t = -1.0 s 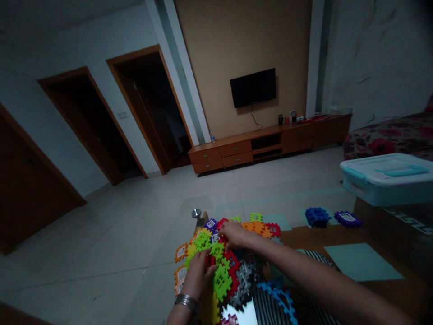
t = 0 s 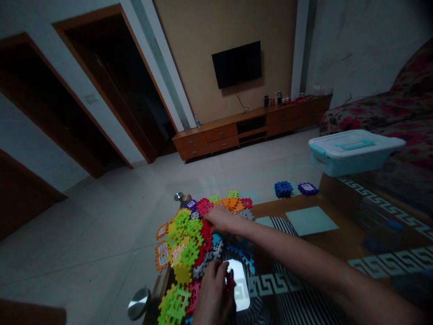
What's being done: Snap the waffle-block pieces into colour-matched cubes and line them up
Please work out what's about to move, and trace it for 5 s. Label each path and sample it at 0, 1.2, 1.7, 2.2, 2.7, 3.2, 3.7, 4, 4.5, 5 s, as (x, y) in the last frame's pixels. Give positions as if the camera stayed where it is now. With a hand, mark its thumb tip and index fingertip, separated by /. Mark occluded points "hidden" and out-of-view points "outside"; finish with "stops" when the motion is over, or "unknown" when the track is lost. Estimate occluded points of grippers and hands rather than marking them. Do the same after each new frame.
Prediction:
red waffle piece: hidden hidden (206, 259) (210, 262) (237, 263) (273, 283) hidden hidden hidden hidden
red waffle piece: hidden hidden hidden (227, 211) (272, 270) hidden hidden hidden hidden hidden
left hand: (225, 288)/(231, 264) (204, 266)/(203, 260) (206, 273)/(208, 263) (214, 268)/(210, 258) (239, 269)/(234, 255) (275, 300)/(276, 274) (274, 324)/(276, 279) (213, 306)/(209, 297) (200, 310)/(199, 297) (196, 298)/(200, 297)
right hand: (213, 229)/(210, 225) (228, 247)/(222, 237) (211, 229)/(207, 223) (229, 208)/(228, 207) (271, 276)/(268, 263) (287, 264)/(281, 262) (257, 253)/(251, 253) (213, 258)/(213, 245) (219, 250)/(213, 244) (209, 268)/(214, 247)

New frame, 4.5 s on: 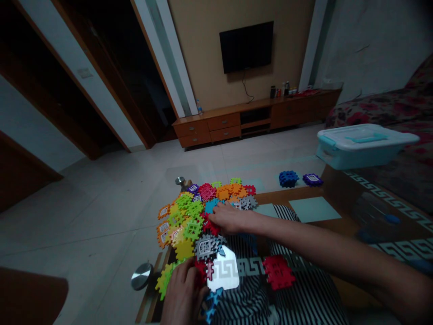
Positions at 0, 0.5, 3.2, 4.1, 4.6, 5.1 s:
red waffle piece: (202, 270) (205, 267) (259, 285) hidden hidden hidden
red waffle piece: (210, 225) (209, 227) (234, 219) hidden hidden hidden
pinkish-red waffle piece: (207, 192) (207, 192) (207, 192) (207, 192) (202, 188) (264, 252)
left hand: (201, 283)/(200, 272) (198, 273)/(201, 272) (258, 298)/(250, 266) (208, 223)/(210, 218) (181, 231)/(188, 222) (189, 221)/(197, 216)
right hand: (221, 231)/(214, 225) (211, 246)/(216, 228) (242, 222)/(241, 221) (267, 237)/(263, 233) (205, 195)/(203, 196) (267, 260)/(249, 234)

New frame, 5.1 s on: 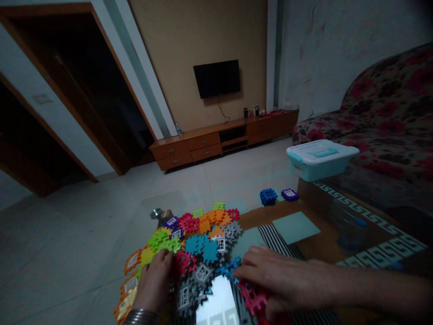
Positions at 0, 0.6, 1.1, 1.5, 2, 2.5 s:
red waffle piece: hidden (168, 260) (253, 294) hidden hidden hidden
red waffle piece: (188, 224) (188, 224) (188, 221) (262, 269) hidden hidden
left hand: (165, 272)/(175, 260) (169, 268)/(168, 256) (243, 310)/(244, 274) (243, 310)/(238, 271) (182, 269)/(182, 254) (176, 267)/(177, 250)
right hand: (256, 315)/(233, 281) (196, 242)/(196, 232) (189, 232)/(189, 221) (268, 299)/(246, 258) (205, 248)/(199, 237) unknown

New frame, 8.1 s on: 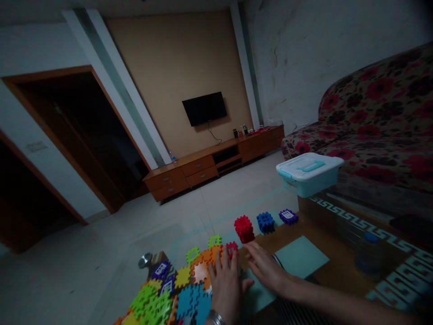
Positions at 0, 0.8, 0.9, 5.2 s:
left hand: (245, 280)/(235, 251) (213, 271)/(219, 255) (217, 269)/(223, 256) unknown
right hand: (253, 263)/(239, 245) (223, 264)/(216, 260) (227, 264)/(222, 260) unknown

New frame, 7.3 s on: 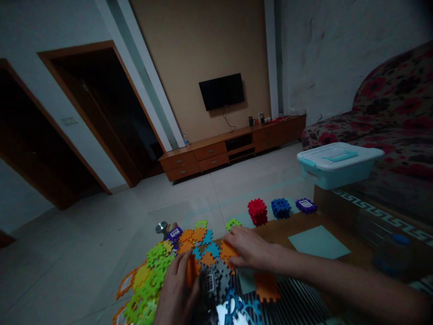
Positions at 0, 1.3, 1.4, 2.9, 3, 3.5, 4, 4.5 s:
stack of orange waffle pieces: (267, 286) (267, 286) (267, 286) (253, 289) (254, 289) (267, 285) (272, 278) (282, 273)
orange waffle piece: (228, 253) (230, 269) (230, 270) hidden hidden hidden hidden hidden
orange waffle piece: hidden (203, 263) (203, 263) hidden hidden (208, 262) (204, 258) (210, 257)
right hand: (232, 263)/(230, 251) (239, 277)/(226, 268) (240, 276)/(226, 267) (257, 309)/(250, 288) (259, 305)/(250, 285) (271, 303)/(259, 280) (275, 298)/(261, 273) (285, 290)/(269, 266)

